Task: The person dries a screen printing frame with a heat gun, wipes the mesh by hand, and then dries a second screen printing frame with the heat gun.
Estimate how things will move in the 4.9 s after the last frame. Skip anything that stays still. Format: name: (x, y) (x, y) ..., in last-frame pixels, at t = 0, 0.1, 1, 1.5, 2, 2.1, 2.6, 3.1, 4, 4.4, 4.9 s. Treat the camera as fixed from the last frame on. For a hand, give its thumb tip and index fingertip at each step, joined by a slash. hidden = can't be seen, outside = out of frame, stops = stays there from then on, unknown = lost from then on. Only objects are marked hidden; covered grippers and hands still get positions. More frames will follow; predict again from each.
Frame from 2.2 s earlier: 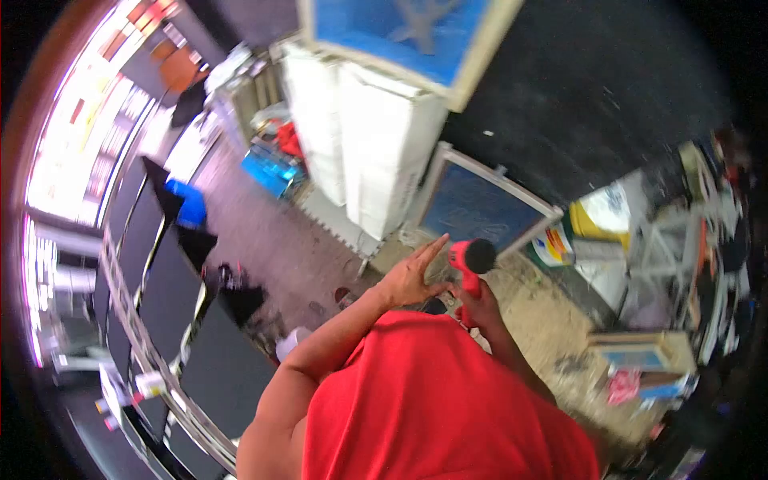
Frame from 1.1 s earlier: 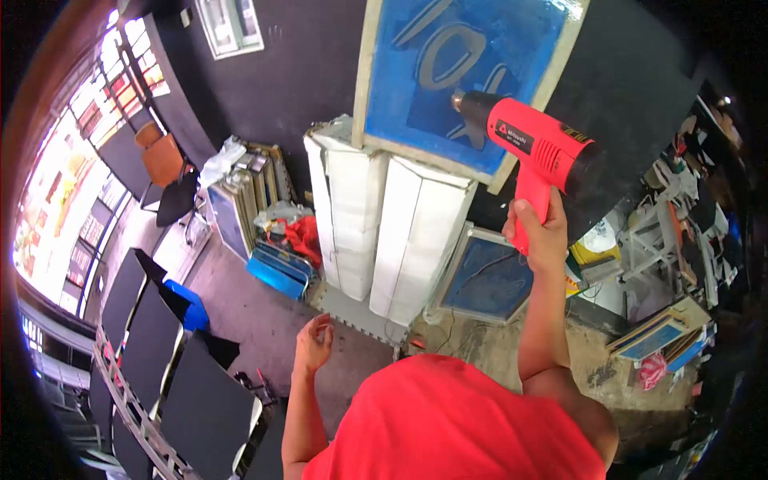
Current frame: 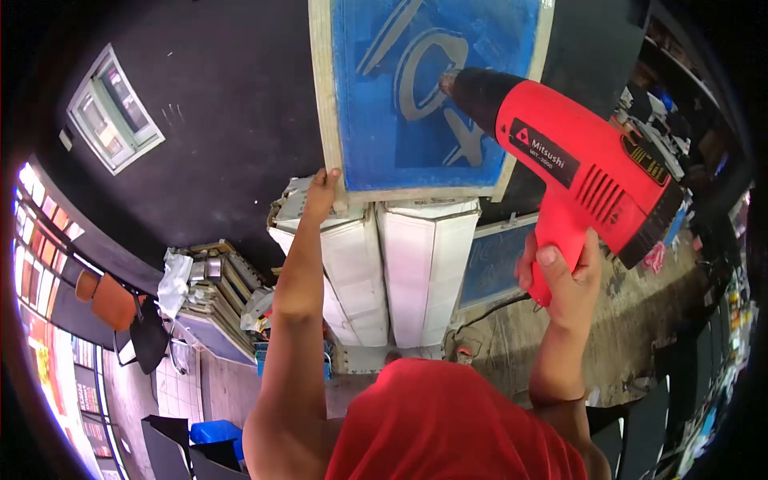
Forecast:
red and black heat gun: (569, 162) (567, 155) (534, 144) (520, 147) (554, 101) (558, 103) (582, 104) (566, 113) (562, 115) (509, 128) (475, 160)
left hand: (338, 166)/(337, 171) (334, 166)/(333, 170) (323, 153)/(318, 154) (321, 154)/(314, 154) (321, 154)/(321, 155) (322, 154)/(321, 155) (322, 153)/(316, 153) stops
right hand: (540, 247)/(537, 234) (536, 249)/(534, 234) (483, 234)/(487, 223) (471, 233)/(474, 225) (494, 184)/(499, 177) (496, 186)/(500, 176) (521, 178)/(523, 167) (508, 194)/(511, 183) (500, 198)/(506, 187) (464, 210)/(478, 194) (440, 235)/(456, 202)

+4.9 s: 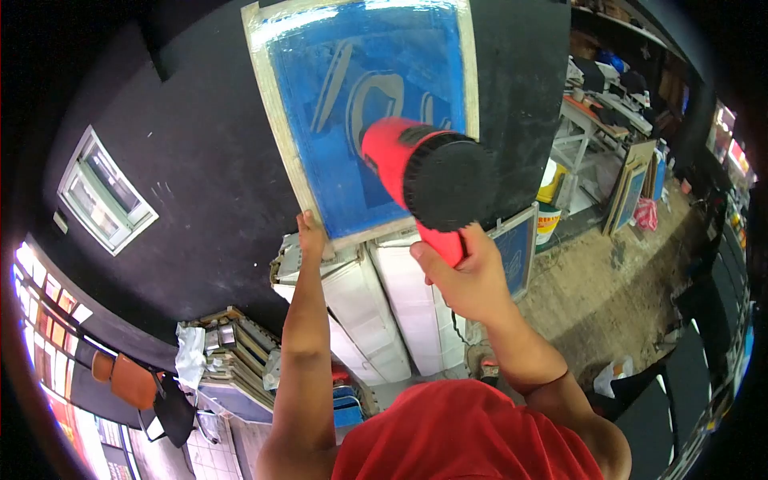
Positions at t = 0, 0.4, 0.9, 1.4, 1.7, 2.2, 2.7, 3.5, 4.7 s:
red and black heat gun: (430, 178) (478, 166) (490, 182) (490, 187) (482, 198) (486, 206) (483, 229) (499, 239) (592, 258)
left hand: (307, 206)/(299, 208) (306, 206)/(303, 208) (306, 207)/(306, 208) (306, 206)/(301, 208) (306, 207)/(298, 210) (307, 206)/(299, 208) (307, 206)/(297, 210) (306, 207)/(300, 209) (430, 210)/(412, 213)
right hand: (416, 247)/(424, 217) (458, 236)/(461, 231) (468, 242)/(473, 239) (472, 250)/(475, 246) (472, 260)/(473, 258) (469, 266)/(471, 271) (473, 281)/(475, 276) (491, 279)/(491, 276) (581, 283)/(579, 286)

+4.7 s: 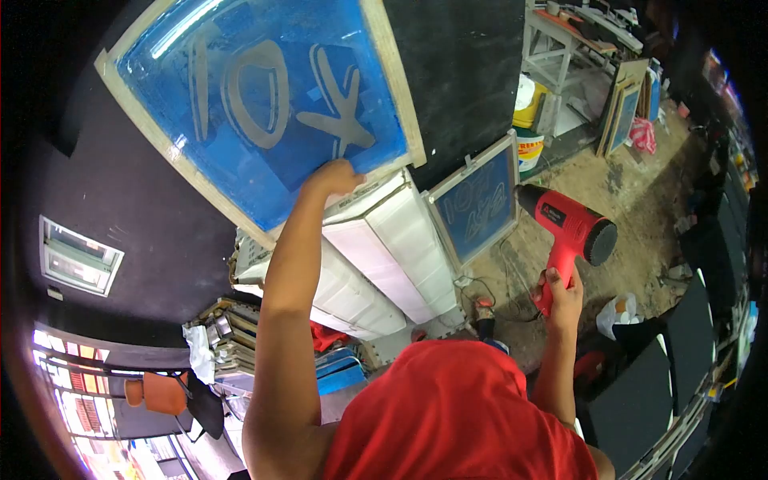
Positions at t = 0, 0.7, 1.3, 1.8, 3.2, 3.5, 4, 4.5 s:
red and black heat gun: (569, 228) (597, 218) (597, 214) (600, 217) (576, 175) (569, 178) (553, 181) (443, 208)
left hand: (363, 175)/(345, 182) (379, 63)/(375, 72) (407, 162)/(418, 141) (378, 60)/(389, 27) (276, 182)/(266, 145) (168, 73)/(135, 55) (295, 252)/(295, 227) (253, 210)/(252, 215)
right hand: (553, 264)/(551, 265) (583, 250)/(582, 249) (584, 246)/(583, 243) (587, 250)/(585, 249) (565, 216)/(566, 214) (556, 222)/(557, 220) (541, 229)/(544, 222) (445, 266)/(449, 253)

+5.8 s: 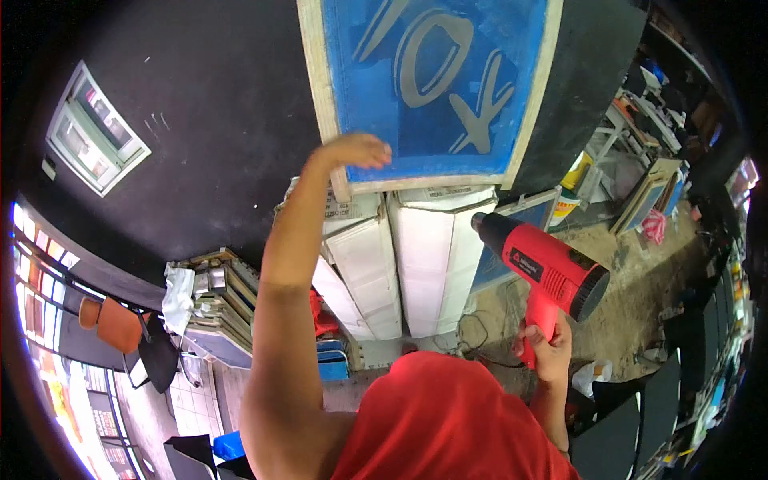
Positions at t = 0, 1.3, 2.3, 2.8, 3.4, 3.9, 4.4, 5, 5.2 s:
red and black heat gun: (542, 269) (570, 175) (603, 170) (628, 170) (618, 151) (624, 126) (609, 111) (608, 100) (593, 97)
left hand: (387, 145)/(388, 149) (331, 168)/(330, 168) stops
right hand: (529, 323)/(529, 321) (527, 257)/(526, 248) (553, 235)/(555, 225) (578, 227)/(576, 224) (572, 222)/(571, 207) (567, 202)/(563, 193) (556, 199)/(551, 188) (560, 187)/(557, 176) (557, 193)/(551, 179)

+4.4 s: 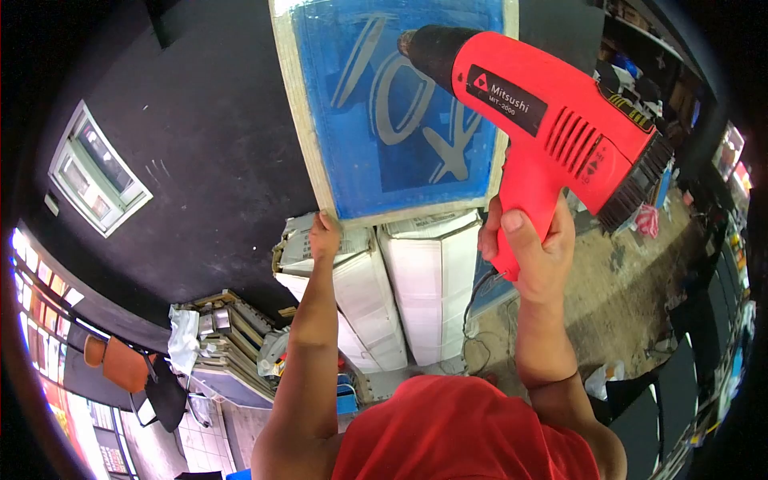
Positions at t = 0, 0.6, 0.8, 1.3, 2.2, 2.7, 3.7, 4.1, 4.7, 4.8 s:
red and black heat gun: (542, 121) (539, 112) (523, 113) (540, 106) (514, 113) (496, 141) (516, 139) (534, 119) (529, 119) (524, 122)
right hand: (504, 209)/(501, 200) (504, 198)/(504, 189) (499, 203)/(496, 192) (506, 189)/(505, 163) (500, 203)/(491, 170) (478, 231)/(465, 216) (490, 218)/(481, 206) (510, 200)/(499, 187) stops

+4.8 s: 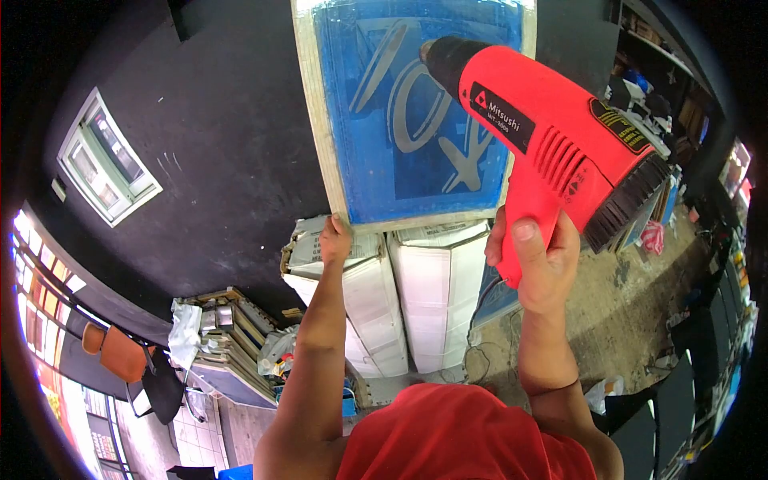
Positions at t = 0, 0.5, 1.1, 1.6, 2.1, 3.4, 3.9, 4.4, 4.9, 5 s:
red and black heat gun: (546, 140) (518, 156) (525, 158) (492, 188) (517, 180) (473, 215) (510, 191) (525, 183) (510, 190) (503, 195)
right hand: (527, 216)/(514, 198) (496, 235)/(495, 226) (512, 235)/(497, 221) (476, 274)/(483, 251) (493, 263)/(500, 251) (469, 290)/(476, 263) (481, 274)/(492, 262) (490, 267)/(505, 255) (484, 284)/(496, 245) (480, 285)/(492, 247)

